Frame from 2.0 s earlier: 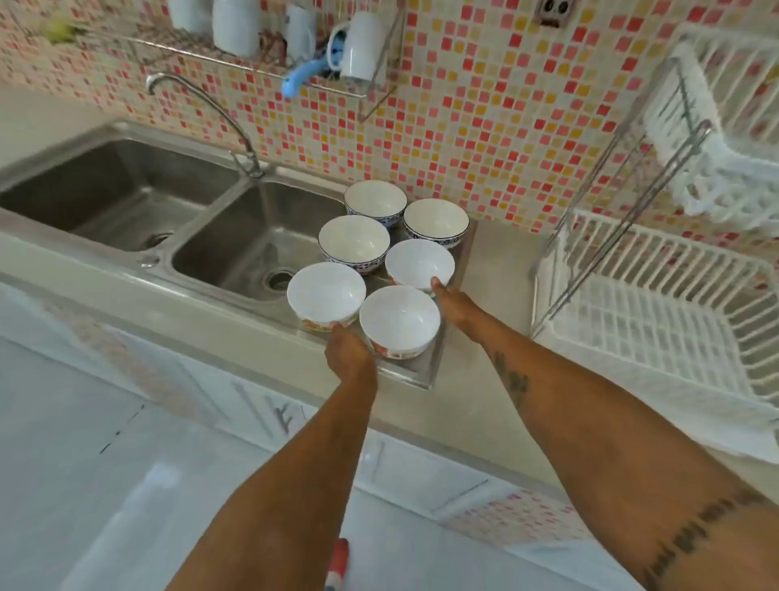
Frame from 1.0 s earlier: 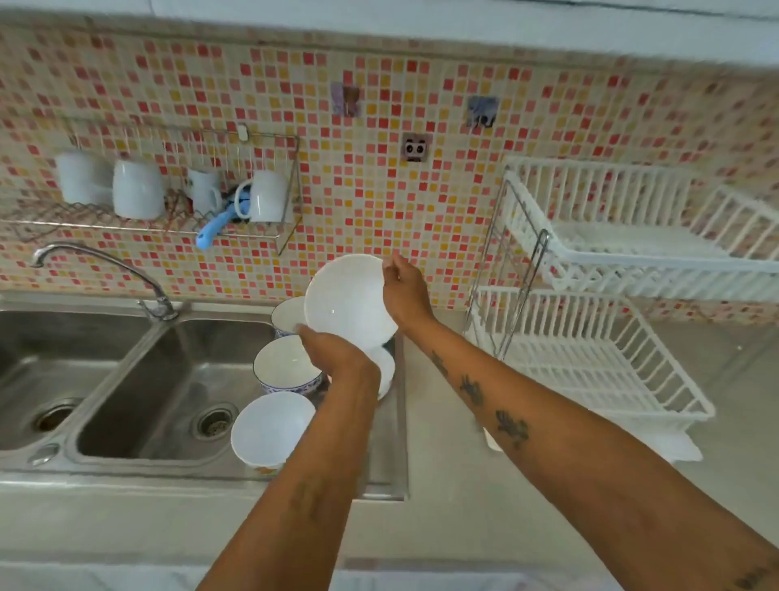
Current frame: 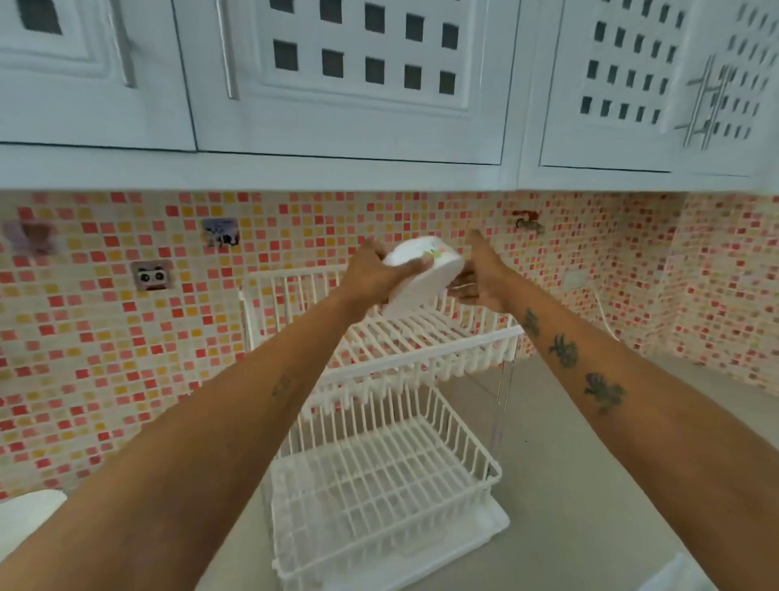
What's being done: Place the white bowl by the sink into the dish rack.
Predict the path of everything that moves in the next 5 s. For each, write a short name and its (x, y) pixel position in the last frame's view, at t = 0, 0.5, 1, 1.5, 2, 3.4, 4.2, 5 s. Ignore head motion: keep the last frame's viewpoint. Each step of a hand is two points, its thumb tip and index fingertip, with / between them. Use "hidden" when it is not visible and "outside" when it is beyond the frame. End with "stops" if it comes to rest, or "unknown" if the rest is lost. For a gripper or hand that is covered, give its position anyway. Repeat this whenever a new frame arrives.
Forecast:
white bowl with orange print: (422, 275) (445, 325) (423, 334) stops
white bowl with printed design: outside outside outside outside outside (141, 283) (438, 251) (445, 317)
left hand: (431, 258)/(400, 260) (440, 345)/(432, 312) (419, 297)/(402, 279) outside outside (102, 238)/(143, 249) (450, 256)/(419, 239) (451, 339)/(431, 301)
right hand: (468, 227)/(441, 275) (434, 300)/(444, 310) (411, 254)/(405, 258) outside outside (234, 266)/(213, 233) (475, 248)/(458, 249) (445, 295)/(445, 289)

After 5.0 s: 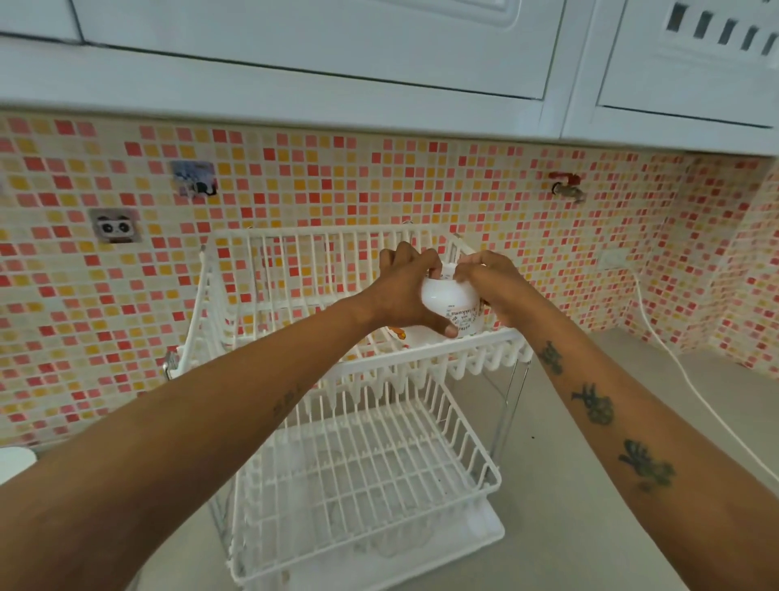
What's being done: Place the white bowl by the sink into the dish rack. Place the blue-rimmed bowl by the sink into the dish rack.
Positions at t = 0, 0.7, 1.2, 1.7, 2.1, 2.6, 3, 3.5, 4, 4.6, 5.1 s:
white bowl with printed design: (448, 303) (422, 301) (422, 301) (422, 301) (422, 301) (422, 301) (422, 301) (422, 301) hidden hidden hidden
white bowl with small print: (30, 584) (30, 584) (30, 584) (44, 576) (40, 560) outside (303, 199) (446, 245) (446, 294) (431, 290) (431, 290)
left hand: (454, 330)/(435, 280) outside outside outside outside/(15, 589) outside unknown
right hand: (453, 274)/(455, 265) outside outside/(26, 489) (95, 547)/(103, 527) (105, 529)/(100, 510) (49, 256)/(17, 209) (385, 153)/(362, 178) (479, 200)/(461, 236) (458, 259)/(467, 269) (446, 231)/(459, 224) outside

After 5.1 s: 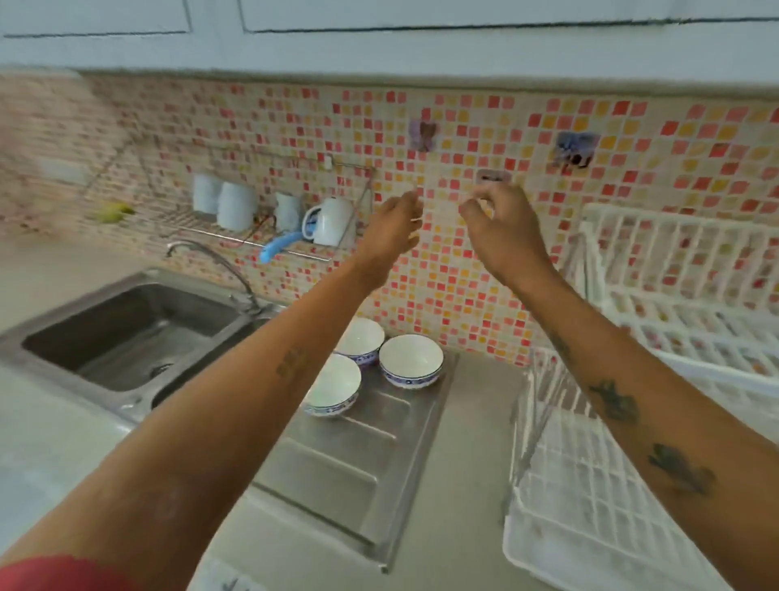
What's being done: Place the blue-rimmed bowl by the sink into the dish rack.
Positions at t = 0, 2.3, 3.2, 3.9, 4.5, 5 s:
blue-rimmed floral bowl: (332, 385) (734, 173) (715, 320) (690, 332) stops
left hand: (414, 195)/(426, 212) (688, 87)/(727, 148) (727, 351)/(702, 270) (715, 242)/(659, 232) (362, 280)/(373, 317) (387, 345)/(382, 367)
right hand: (464, 193)/(468, 188) outside (731, 283)/(716, 295) (751, 219)/(728, 248) (396, 247)/(394, 260) (424, 338)/(435, 352)

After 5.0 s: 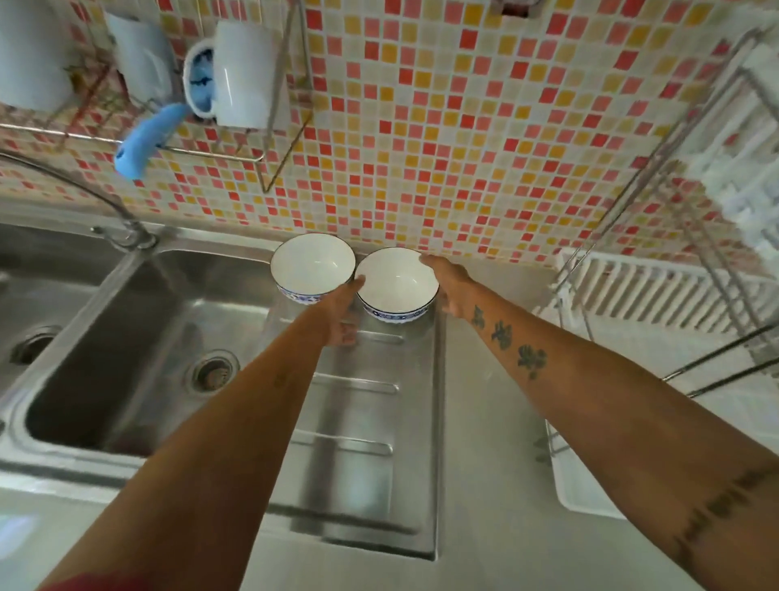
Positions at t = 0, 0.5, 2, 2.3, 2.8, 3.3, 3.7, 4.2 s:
blue-rimmed bowl with geometric band: (397, 284) (396, 283) hidden outside outside outside outside outside
left hand: (367, 279)/(359, 303) (377, 307)/(374, 289) unknown
right hand: (415, 258)/(425, 271) (428, 302)/(429, 278) unknown

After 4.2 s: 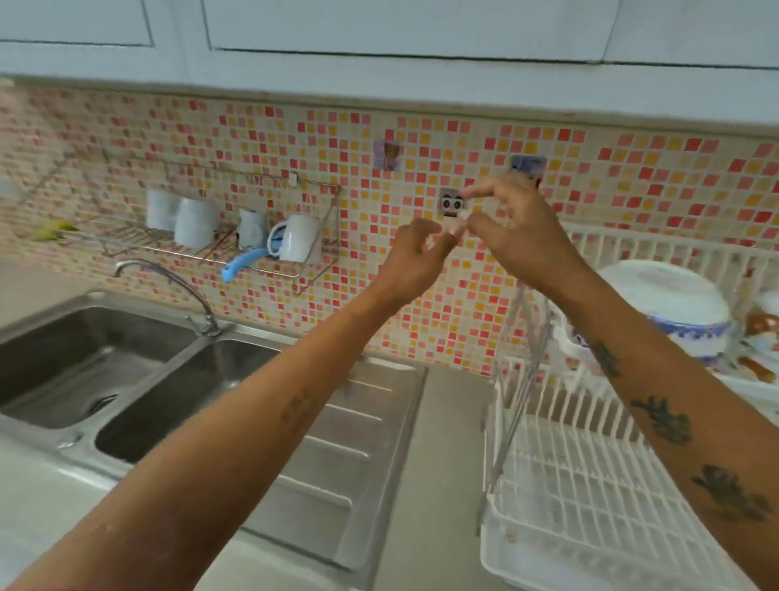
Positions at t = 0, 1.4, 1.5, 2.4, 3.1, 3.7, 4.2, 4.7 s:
blue-rimmed floral bowl: hidden (328, 359) (328, 359) (489, 205) (706, 244) (672, 280) (657, 292) (669, 291)
left hand: (458, 224)/(444, 235) (304, 370)/(307, 358) (305, 369)/(308, 358) (430, 153)/(488, 201) (763, 270)/(679, 194) (717, 327)/(630, 235) (703, 336)/(615, 248) (693, 301)/(600, 223)
right hand: (462, 210)/(456, 193) (345, 367)/(352, 361) (345, 367)/(352, 360) (553, 201)/(546, 153) outside/(745, 218) (730, 237)/(709, 251) (704, 256)/(687, 274) (750, 246)/(762, 241)

